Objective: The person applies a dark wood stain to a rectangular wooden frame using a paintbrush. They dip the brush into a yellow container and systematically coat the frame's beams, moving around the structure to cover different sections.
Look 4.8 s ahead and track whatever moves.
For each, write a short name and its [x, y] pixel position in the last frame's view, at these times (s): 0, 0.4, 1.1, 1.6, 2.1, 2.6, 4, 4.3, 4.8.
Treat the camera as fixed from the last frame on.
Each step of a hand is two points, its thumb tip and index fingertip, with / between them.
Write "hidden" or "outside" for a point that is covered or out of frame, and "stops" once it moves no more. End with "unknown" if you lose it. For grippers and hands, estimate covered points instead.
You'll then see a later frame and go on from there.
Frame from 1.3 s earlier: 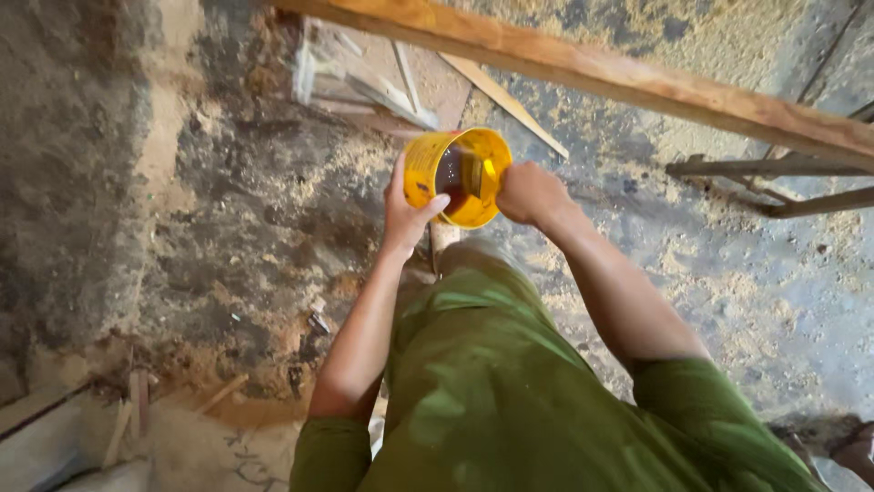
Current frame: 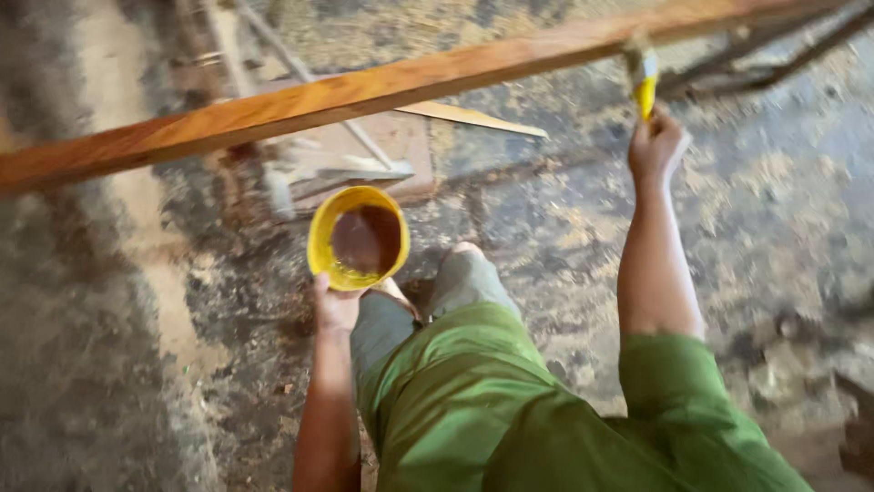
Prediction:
yellow plastic container: [358, 239] [368, 250] [247, 331] [387, 246] [538, 181] [478, 225] [325, 316] [341, 309] [421, 336]
yellow-handled paintbrush: [645, 85] [653, 84] [298, 176] [544, 103] [742, 63] [498, 147] [536, 332] [546, 351] [556, 449]
left hand: [321, 274]/[332, 248] [324, 295]/[336, 260] [202, 389]/[219, 336] [347, 284]/[355, 250] [500, 218]/[495, 187] [449, 281]/[440, 240] [272, 353]/[284, 303] [285, 339]/[304, 294] [365, 347]/[392, 324]
right hand: [648, 116]/[648, 104] [629, 105]/[640, 100] [315, 207]/[314, 181] [550, 131]/[555, 111] [719, 87]/[731, 79] [521, 169]/[515, 157] [533, 337]/[545, 320] [547, 365]/[560, 353] [554, 455]/[567, 449]

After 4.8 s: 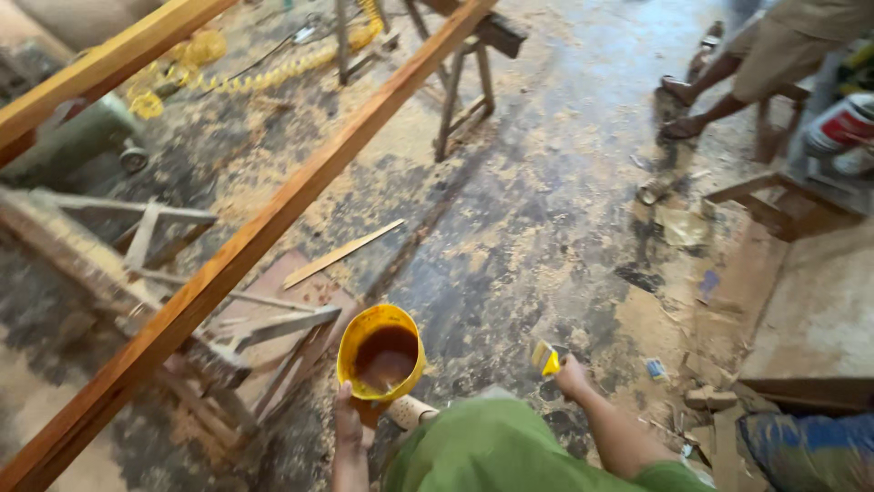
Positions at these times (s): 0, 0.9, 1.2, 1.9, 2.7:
yellow plastic container: [381, 353] [358, 489] outside outside outside
yellow-handled paintbrush: [550, 364] [487, 380] [396, 421] [402, 472] outside
left hand: [345, 384]/[360, 365] outside outside outside outside
right hand: [552, 367]/[558, 358] [496, 390]/[495, 375] [408, 427]/[402, 426] outside outside

